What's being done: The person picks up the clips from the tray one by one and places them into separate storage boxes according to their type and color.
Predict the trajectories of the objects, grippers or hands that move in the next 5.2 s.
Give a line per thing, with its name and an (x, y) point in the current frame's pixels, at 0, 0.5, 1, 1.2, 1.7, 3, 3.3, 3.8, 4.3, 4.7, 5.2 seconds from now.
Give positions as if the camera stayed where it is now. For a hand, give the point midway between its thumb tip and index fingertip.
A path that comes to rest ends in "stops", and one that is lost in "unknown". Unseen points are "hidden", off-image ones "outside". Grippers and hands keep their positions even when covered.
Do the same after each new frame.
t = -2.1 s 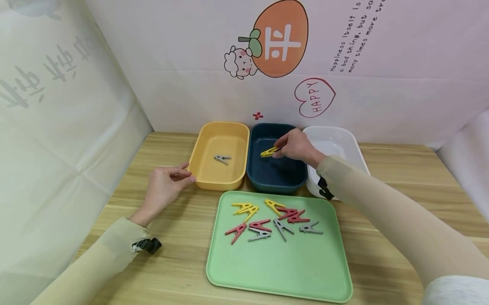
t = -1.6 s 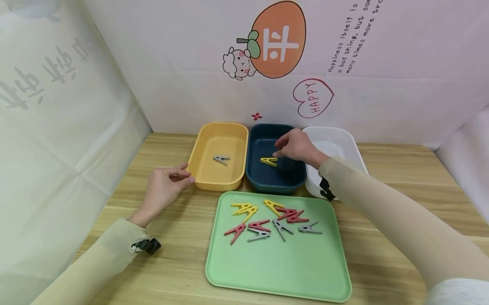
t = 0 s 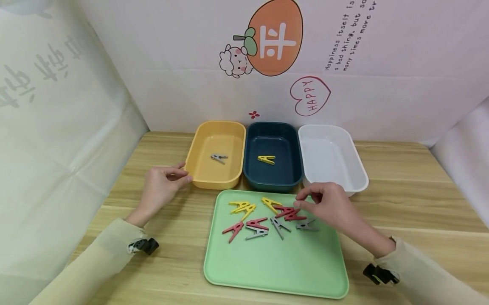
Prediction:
red clip: (294, 216) (294, 216) (294, 216) (294, 216) (294, 215) (306, 215) stops
right hand: (301, 203) (306, 218) (311, 216) (310, 217) (305, 213) (317, 214) stops

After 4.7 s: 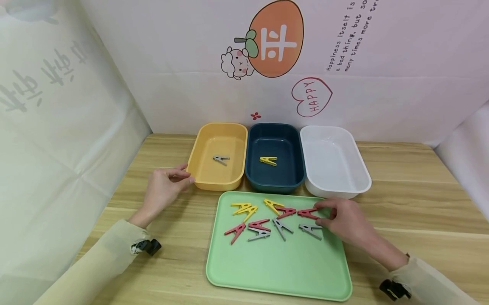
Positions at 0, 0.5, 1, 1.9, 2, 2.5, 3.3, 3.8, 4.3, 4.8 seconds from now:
red clip: (307, 213) (308, 214) (309, 214) (311, 214) (311, 213) (310, 211) (315, 194) (327, 173) (335, 156) (336, 148)
right hand: (319, 216) (319, 215) (321, 216) (322, 213) (322, 213) (322, 212) (329, 195) (342, 174) (351, 156) (349, 147)

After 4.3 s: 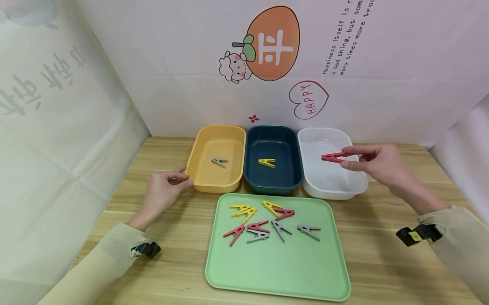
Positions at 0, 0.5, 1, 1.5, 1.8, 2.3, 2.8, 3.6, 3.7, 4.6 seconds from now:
red clip: (332, 158) (333, 150) (331, 148) (328, 150) (325, 151) (323, 154) (321, 157) (319, 159) (318, 166) (318, 166)
right hand: (347, 157) (346, 149) (343, 147) (339, 148) (337, 150) (333, 153) (332, 156) (330, 158) (330, 158) (337, 169)

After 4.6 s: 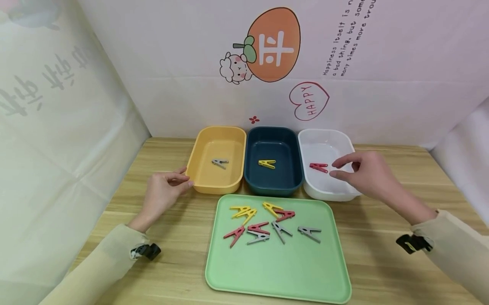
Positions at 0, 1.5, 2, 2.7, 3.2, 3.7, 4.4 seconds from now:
right hand: (337, 171) (325, 204) (320, 212) (315, 220) (298, 230) (284, 237) (294, 231)

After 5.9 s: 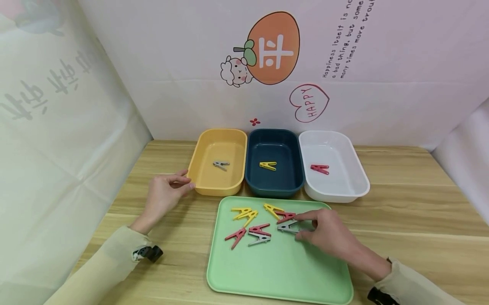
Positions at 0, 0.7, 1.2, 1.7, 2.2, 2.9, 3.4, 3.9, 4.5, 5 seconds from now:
gray clip: (287, 227) (285, 221) (286, 209) (281, 191) (275, 175) (261, 158) (245, 150) (235, 147) (225, 146) (221, 145)
right hand: (298, 228) (297, 221) (300, 209) (294, 192) (289, 176) (274, 158) (257, 150) (245, 146) (234, 145) (229, 144)

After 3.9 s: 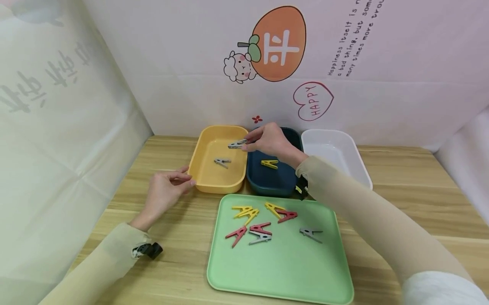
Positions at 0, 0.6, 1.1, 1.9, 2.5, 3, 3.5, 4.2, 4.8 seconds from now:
gray clip: (238, 145) (227, 144) (223, 143) (222, 145) (223, 156) stops
right hand: (247, 144) (236, 142) (231, 141) (229, 144) (226, 144) (230, 143) (248, 162) (286, 195) (301, 214)

